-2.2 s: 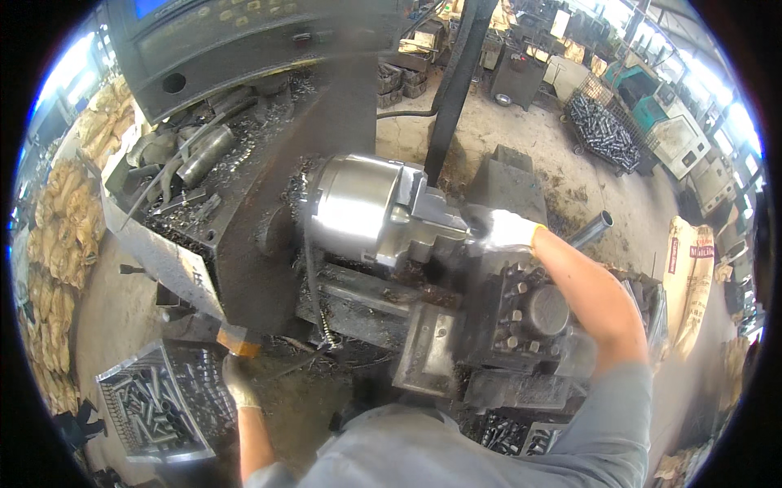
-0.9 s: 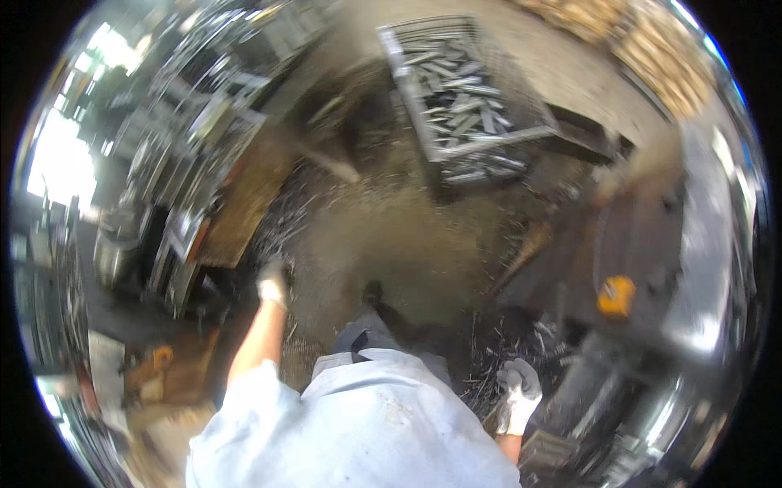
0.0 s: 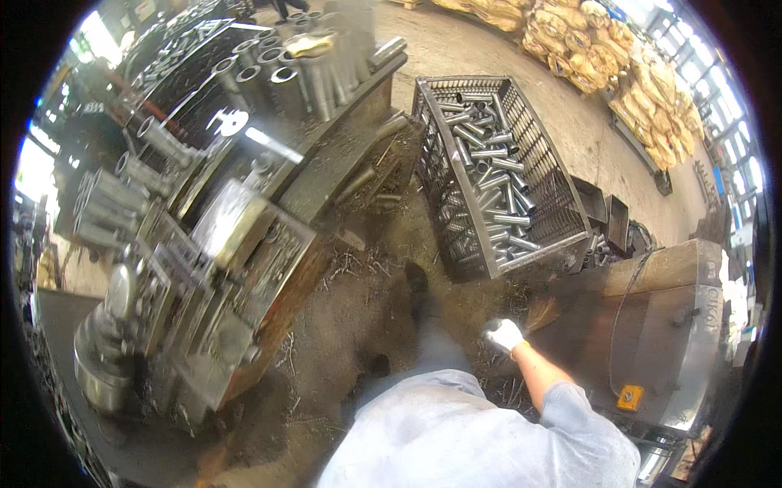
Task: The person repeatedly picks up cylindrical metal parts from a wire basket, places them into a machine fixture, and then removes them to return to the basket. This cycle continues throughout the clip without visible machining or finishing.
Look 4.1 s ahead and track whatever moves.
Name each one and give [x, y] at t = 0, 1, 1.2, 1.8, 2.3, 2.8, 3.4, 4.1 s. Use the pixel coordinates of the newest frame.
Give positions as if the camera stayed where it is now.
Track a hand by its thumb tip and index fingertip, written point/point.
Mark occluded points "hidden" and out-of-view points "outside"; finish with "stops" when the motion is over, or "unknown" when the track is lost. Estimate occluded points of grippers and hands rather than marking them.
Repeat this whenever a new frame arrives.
flared steel tube: hidden [415, 133] [415, 133] [423, 131] [461, 163] [241, 427] [64, 342] [176, 357]
flared steel tube: hidden [439, 161] [448, 149] [442, 138] [491, 169] [250, 360] [180, 353] [180, 353]
left hand: [249, 411]/[236, 412] [442, 153]/[452, 144] [442, 153]/[454, 142] [441, 158]/[451, 149] [469, 187]/[451, 173] [252, 412]/[237, 406] [69, 330]/[63, 324] [198, 361]/[169, 345]
right hand: [483, 334]/[484, 330] [428, 163]/[432, 163] [438, 145]/[435, 148] [423, 128]/[420, 132] [489, 195]/[478, 185] [281, 376]/[255, 350] [240, 317]/[229, 297] [106, 270]/[109, 268]

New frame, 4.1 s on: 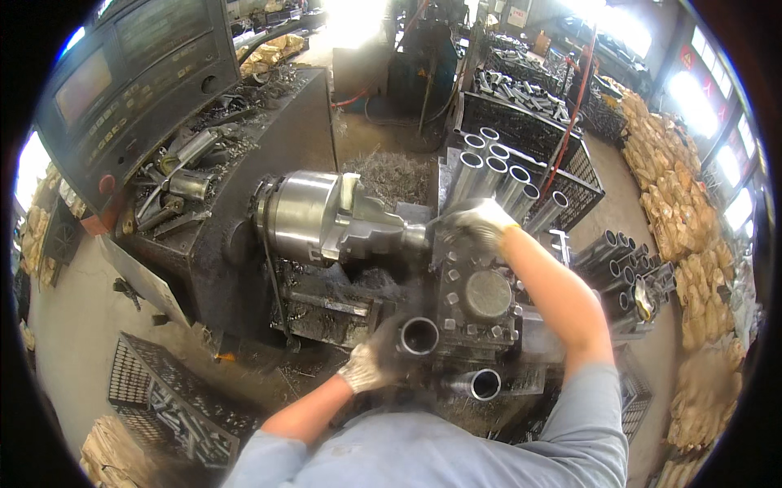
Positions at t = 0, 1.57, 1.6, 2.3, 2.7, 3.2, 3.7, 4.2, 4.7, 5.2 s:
flared steel tube: [472, 384] [472, 384] [472, 384] [472, 384] [472, 384] [472, 384] [343, 393] [320, 368] [350, 327] [415, 235]
flared steel tube: [413, 235] [408, 235] [409, 236] [356, 366] [374, 369] [490, 410] [476, 380] stops
steel split sleeve half: hidden hidden hidden [352, 372] [359, 380] [343, 387] [324, 395] [316, 367] hidden hidden
steel split sleeve half: hidden hidden hidden [377, 370] [387, 358] [385, 358] [383, 358] [373, 356] [376, 304] hidden
left hand: [415, 361]/[407, 320] [329, 221]/[322, 185] [329, 220]/[322, 185] [374, 370]/[375, 337] [353, 355]/[366, 353] [411, 409]/[401, 355] [305, 358]/[341, 359] [297, 330]/[332, 333] [393, 306]/[400, 297] [291, 359]/[285, 349]
right hand: [450, 222]/[444, 217] [426, 247]/[430, 247] [426, 243]/[433, 241] [366, 405]/[363, 377] [382, 408]/[383, 387] [478, 421]/[489, 390] [454, 406]/[457, 386] [374, 356]/[384, 342] [405, 343]/[392, 273] [431, 259]/[429, 235]

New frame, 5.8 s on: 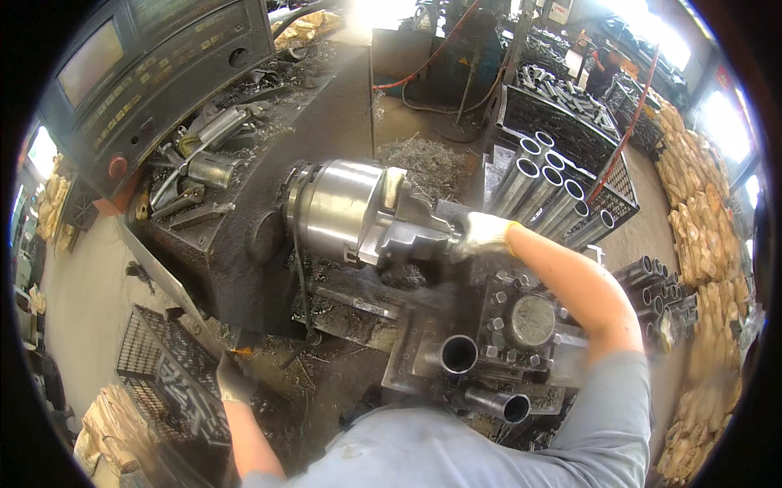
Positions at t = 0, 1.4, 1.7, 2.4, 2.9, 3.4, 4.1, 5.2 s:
flared steel tube: [499, 404] [500, 399] [482, 402] outside outside hidden hidden hidden
left hand: [223, 351]/[233, 360] [347, 435]/[342, 426] [344, 474]/[335, 463] outside outside unknown
right hand: [450, 253]/[449, 233] [507, 409]/[526, 374] [472, 401]/[475, 393] outside outside unknown

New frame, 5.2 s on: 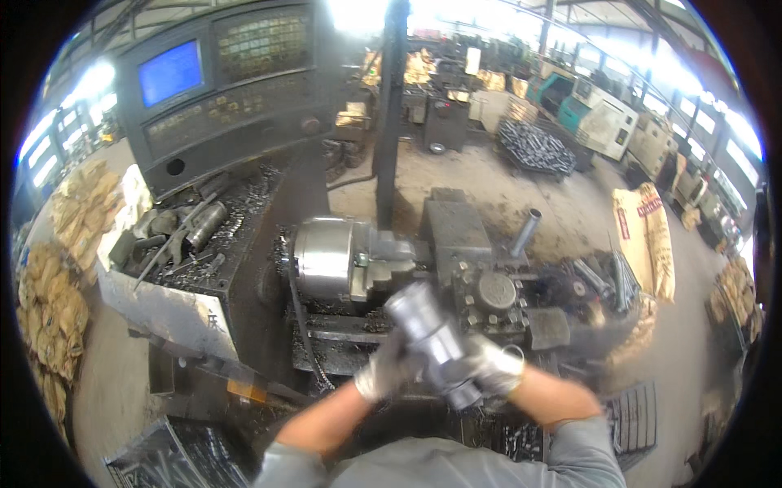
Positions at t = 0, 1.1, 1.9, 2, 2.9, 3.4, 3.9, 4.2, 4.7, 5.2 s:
flared steel tube: hidden [491, 361] [399, 338] [399, 296] [422, 255] [423, 262] [423, 262] hidden hidden hidden
steel split sleeve half: [424, 356] [405, 401] [384, 335] [392, 314] hidden hidden hidden hidden hidden hidden
steel split sleeve half: [445, 344] [429, 371] [404, 329] [417, 303] hidden hidden hidden hidden hidden hidden
left hand: [424, 341]/[419, 301] [401, 377]/[418, 383] [366, 319]/[392, 301] [370, 323]/[378, 298] [234, 406]/[243, 410] [235, 391]/[213, 385] [282, 167]/[263, 129] [371, 326]/[365, 317] outside outside
right hand: [442, 367]/[425, 352] [471, 379]/[483, 367] [383, 357]/[391, 331] [409, 340]/[408, 287] [428, 276]/[424, 263] [464, 328]/[452, 307] [450, 397]/[441, 385] [430, 417]/[422, 409] outside outside

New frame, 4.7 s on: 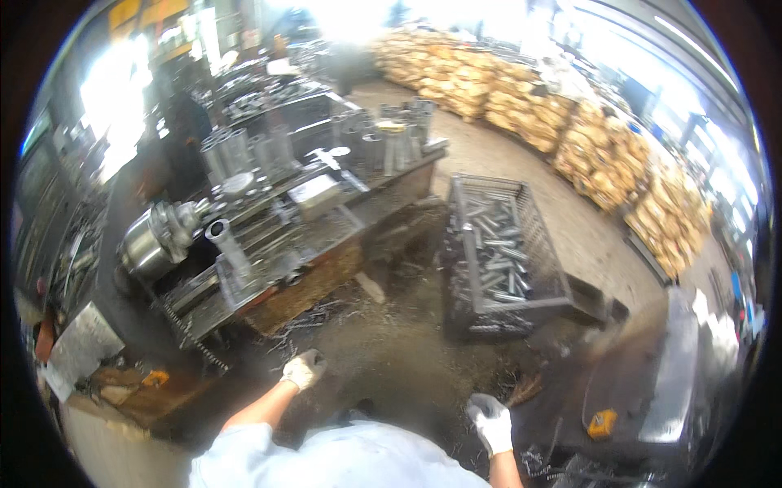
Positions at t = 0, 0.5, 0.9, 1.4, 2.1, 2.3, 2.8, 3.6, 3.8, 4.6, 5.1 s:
flared steel tube: [199, 209] [199, 209] [199, 209] [199, 209] [199, 209] [199, 209] [199, 209] [219, 212] [212, 177] [266, 304] [290, 245]
steel split sleeve half: hidden hidden hidden hidden hidden hidden hidden hidden [217, 183] [238, 318] [227, 317]
steel split sleeve half: hidden hidden hidden hidden hidden hidden hidden hidden [214, 175] [215, 269] [215, 269]
left hand: [326, 363]/[321, 360] [199, 397]/[209, 395] [169, 413]/[170, 420] [205, 328]/[193, 337] [201, 355]/[197, 363] [192, 333]/[182, 332] [144, 225]/[138, 218] [157, 218]/[143, 218] [155, 218]/[144, 214] [215, 312]/[232, 303] [200, 306]/[223, 297]
right hand: [470, 408]/[474, 398] [361, 334]/[360, 324] [330, 227]/[326, 220] [284, 191]/[273, 185] [282, 204]/[272, 192] [272, 196]/[260, 185] [212, 202]/[208, 187] [235, 211]/[238, 203] [231, 178]/[226, 166] [283, 334]/[284, 326] [296, 265]/[297, 249]

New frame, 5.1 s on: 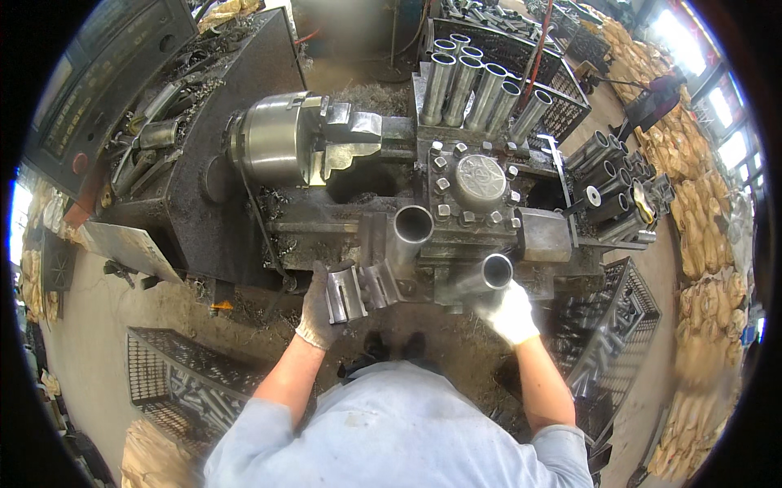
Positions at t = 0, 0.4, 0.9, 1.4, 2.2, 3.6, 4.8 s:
flared steel tube: [407, 239] [395, 238] [314, 269] [378, 267] [394, 143] [389, 140] hidden
flared steel tube: [481, 279] [482, 277] [482, 277] [482, 277] [482, 277] [482, 277] outside
steel split sleeve half: [345, 294] [349, 293] [307, 277] [365, 265] hidden hidden hidden
steel split sleeve half: [380, 284] [380, 284] [379, 282] [381, 258] hidden hidden hidden
left hand: [316, 261]/[353, 263] [328, 257]/[357, 259] [298, 242]/[319, 249] [340, 246]/[366, 234] [270, 334]/[272, 336] [123, 131]/[98, 115] outside
right hand: [468, 298]/[480, 277] [389, 259]/[393, 250] [373, 314]/[376, 302] [358, 281]/[386, 255] [411, 166]/[415, 147] [558, 275]/[564, 255] outside

